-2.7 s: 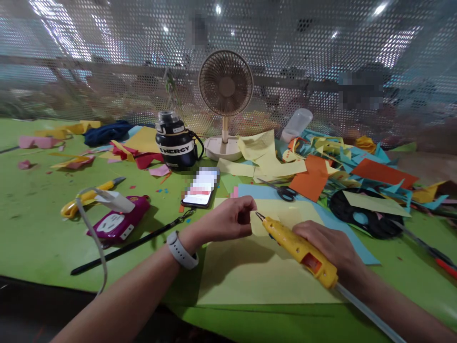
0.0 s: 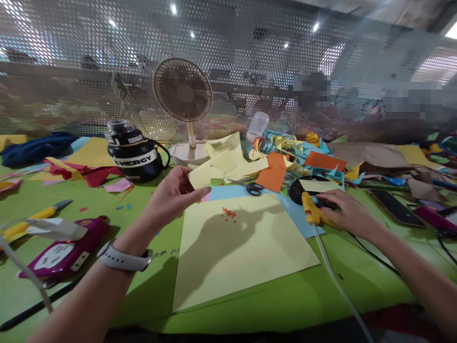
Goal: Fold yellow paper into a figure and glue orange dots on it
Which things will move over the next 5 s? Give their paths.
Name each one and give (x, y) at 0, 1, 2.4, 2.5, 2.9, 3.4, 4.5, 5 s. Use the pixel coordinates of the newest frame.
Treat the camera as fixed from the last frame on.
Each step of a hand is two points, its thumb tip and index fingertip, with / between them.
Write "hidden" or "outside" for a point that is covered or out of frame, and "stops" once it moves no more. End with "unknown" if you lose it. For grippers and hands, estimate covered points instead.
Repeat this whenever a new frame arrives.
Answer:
folded yellow paper figure: (201, 176) (199, 189) (224, 202) (225, 206) (225, 212) (219, 214) (225, 217) (228, 217)
left hand: (213, 190)/(199, 179) (206, 200)/(196, 190) (222, 216)/(214, 205) (226, 222)/(218, 209) (227, 227)/(219, 213) (225, 228)/(220, 216) (229, 234)/(223, 216) (226, 215)/(230, 216)
right hand: (322, 206)/(315, 200) (234, 230)/(230, 206) (257, 186)/(242, 184) (249, 192)/(234, 191) (230, 202)/(216, 197) (222, 225)/(211, 202) (228, 211)/(219, 201) (231, 210)/(225, 205)

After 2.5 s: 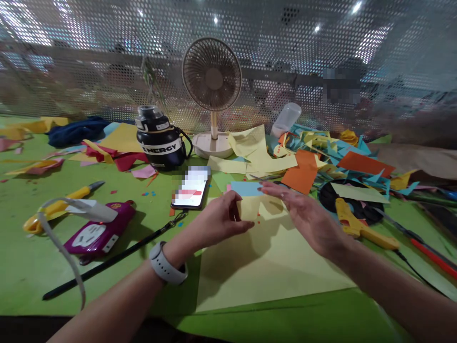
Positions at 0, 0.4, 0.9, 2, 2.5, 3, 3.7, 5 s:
folded yellow paper figure: (251, 207) (252, 213) (247, 216) (254, 220) (258, 220) (259, 220) (257, 218) (260, 206)
small orange paper dot: hidden hidden hidden (247, 212) hidden hidden hidden (255, 196)
left hand: (252, 224)/(243, 208) (254, 230)/(245, 214) (253, 232)/(247, 217) (258, 240)/(251, 218) (257, 219)/(260, 219) (256, 218)/(261, 217) (254, 213)/(255, 220) (258, 215)/(257, 209)
right hand: (286, 196)/(267, 192) (263, 205)/(244, 197) (252, 229)/(239, 201) (258, 214)/(248, 201) (261, 213)/(253, 206) (261, 213)/(256, 206) (264, 213)/(254, 203) (272, 197)/(263, 191)

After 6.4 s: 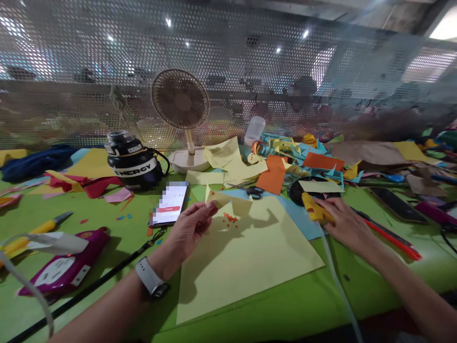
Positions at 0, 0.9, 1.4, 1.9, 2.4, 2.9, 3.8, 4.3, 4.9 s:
yellow hot glue gun: (314, 210) (269, 193) (254, 206) (251, 206) (255, 220) (251, 223) (250, 225) (253, 222) (278, 184)
folded yellow paper figure: (224, 200) (214, 196) (215, 199) (214, 199) (215, 200) (215, 200) (215, 200) (215, 199) (220, 200)
left hand: (214, 205)/(207, 206) (211, 204)/(207, 203) (221, 207)/(217, 208) (222, 208)/(219, 209) (223, 208)/(218, 208) (223, 207)/(219, 208) stops
right hand: (328, 218)/(315, 200) (260, 207)/(256, 209) (247, 216)/(241, 208) (246, 216)/(240, 209) (249, 224)/(252, 219) (255, 222)/(251, 219) (254, 223)/(251, 221) (257, 222)/(254, 220) (277, 195)/(269, 209)

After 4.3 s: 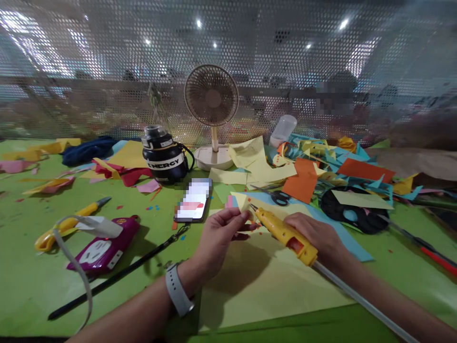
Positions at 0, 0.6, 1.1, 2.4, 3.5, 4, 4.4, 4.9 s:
yellow hot glue gun: (287, 236) (334, 199) (363, 221) (344, 227) stops
folded yellow paper figure: (243, 203) (248, 205) (241, 194) (235, 192) (240, 198) (245, 202) (246, 208) (243, 207)
small orange paper dot: (249, 199) (249, 199) (231, 187) (227, 185) (230, 190) (236, 195) (244, 201) (245, 201)
left hand: (252, 214)/(250, 215) (251, 214)/(248, 216) (233, 201)/(227, 199) (230, 200)/(225, 199) (232, 202)/(227, 201) (239, 210)/(235, 208) (248, 215)/(242, 215) (247, 215)/(244, 215)
right hand: (287, 234)/(283, 231) (323, 209)/(308, 224) (357, 231)/(357, 221) (257, 251)/(253, 219) (270, 231)/(256, 222) (298, 201)/(280, 204) (267, 205)/(250, 198) (254, 220)/(243, 202)

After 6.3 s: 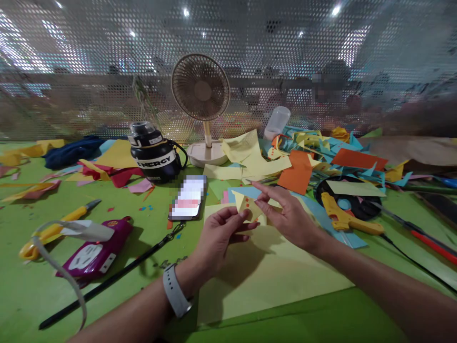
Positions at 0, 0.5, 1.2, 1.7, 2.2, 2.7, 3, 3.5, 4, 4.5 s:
right hand: (259, 202)/(251, 181) (260, 203)/(250, 181) (259, 203)/(252, 179) (257, 205)/(253, 181) (258, 205)/(254, 181) (257, 206)/(254, 183) (256, 206)/(253, 183) (259, 206)/(253, 183) (257, 208)/(253, 185) (257, 211)/(253, 183)

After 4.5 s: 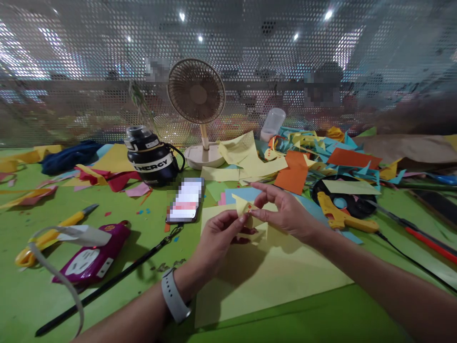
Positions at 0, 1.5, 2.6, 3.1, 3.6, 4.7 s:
yellow hot glue gun: (333, 214) (333, 214) (335, 215) (333, 209) (305, 193) (282, 211)
folded yellow paper figure: (246, 207) (248, 206) (242, 199) (243, 199) (242, 197) (237, 199)
small orange paper dot: hidden (246, 197) (233, 192) (234, 192) (235, 190) (238, 192)
small orange paper dot: hidden (246, 202) (234, 197) (234, 196) (235, 195) (238, 197)
left hand: (250, 217)/(249, 219) (240, 206)/(241, 212) (234, 204)/(233, 204) (237, 206)/(233, 206) (237, 206)/(234, 207) (239, 206)/(238, 208)
right hand: (253, 212)/(249, 184) (255, 202)/(249, 197) (355, 218)/(337, 199) (357, 219)/(337, 200) (294, 206)/(288, 205) (272, 226)/(265, 218)

